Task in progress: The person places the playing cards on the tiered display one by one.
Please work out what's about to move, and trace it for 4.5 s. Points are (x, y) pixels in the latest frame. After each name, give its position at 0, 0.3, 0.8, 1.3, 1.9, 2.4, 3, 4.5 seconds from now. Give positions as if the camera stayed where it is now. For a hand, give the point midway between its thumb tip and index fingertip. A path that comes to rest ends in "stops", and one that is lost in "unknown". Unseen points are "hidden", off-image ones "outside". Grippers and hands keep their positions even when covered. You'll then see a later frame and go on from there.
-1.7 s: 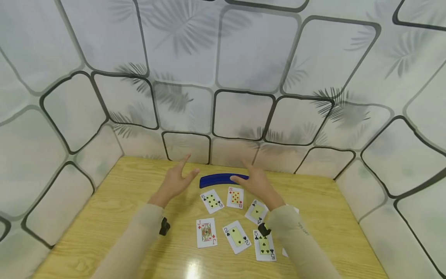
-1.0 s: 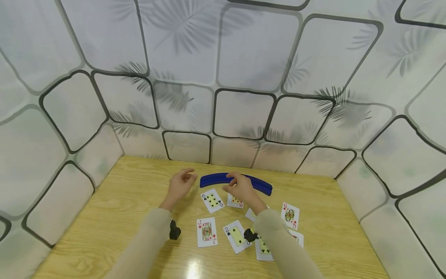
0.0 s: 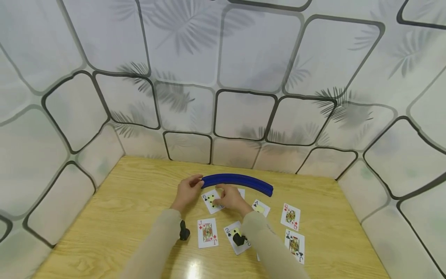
black eight playing card: (213, 201) (213, 201) (213, 201) (215, 201) (216, 196) (218, 185) (218, 176) (213, 169)
right hand: (214, 193) (214, 194) (213, 195) (215, 195) (216, 186) (219, 177) (221, 169) (218, 162)

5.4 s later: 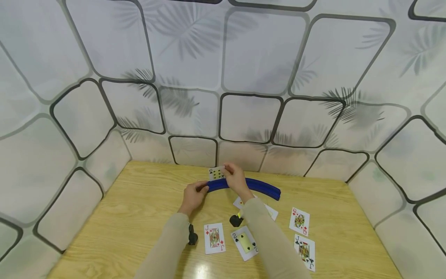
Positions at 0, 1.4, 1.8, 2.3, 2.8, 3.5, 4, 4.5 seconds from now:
right hand: (223, 167) (235, 172) (242, 181) (249, 193) (251, 202) (248, 201) (247, 199) (248, 191)

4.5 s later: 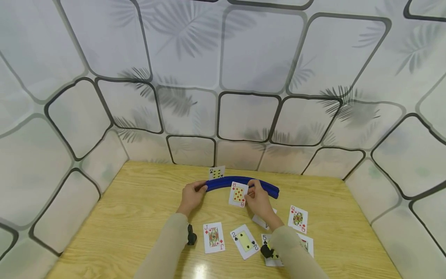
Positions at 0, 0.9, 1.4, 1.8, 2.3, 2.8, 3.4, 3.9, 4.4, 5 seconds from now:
red diamonds number playing card: (238, 195) (235, 188) (231, 183) (228, 181) (225, 178) (222, 179) stops
right hand: (246, 190) (241, 184) (236, 179) (233, 177) (231, 176) (227, 176) (225, 174) (223, 176) stops

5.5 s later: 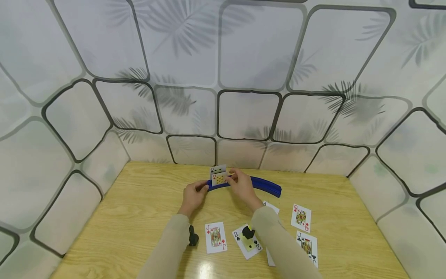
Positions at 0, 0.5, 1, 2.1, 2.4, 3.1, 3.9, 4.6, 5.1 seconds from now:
jack of diamonds playing card: (216, 237) (216, 237) (216, 237) (217, 236) (218, 235) (218, 234) (223, 215) (235, 186) (237, 178)
right hand: (227, 175) (226, 190) (221, 217) (221, 234) (220, 234) (221, 233) (229, 206) (241, 180) (244, 172)

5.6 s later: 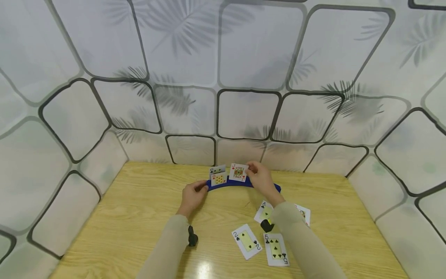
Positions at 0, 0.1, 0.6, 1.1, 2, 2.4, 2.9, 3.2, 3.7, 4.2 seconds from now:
right hand: (245, 168) (245, 167) (243, 165) (240, 165) (240, 166) (241, 167) (242, 166) (244, 166) (243, 179) (240, 199)

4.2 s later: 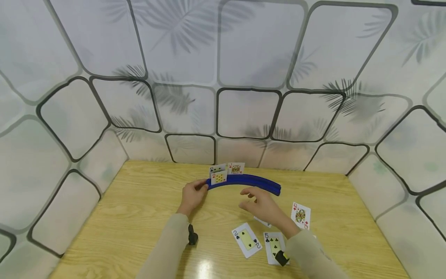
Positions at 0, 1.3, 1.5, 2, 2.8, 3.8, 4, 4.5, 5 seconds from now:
two of spades playing card: (247, 239) (246, 240) (246, 240) (245, 238) (245, 236) (243, 201) (243, 199) (242, 186) (240, 179)
right hand: (239, 198) (245, 235) (244, 234) (245, 234) (243, 224) (249, 192) (248, 191) (248, 181) (246, 176)

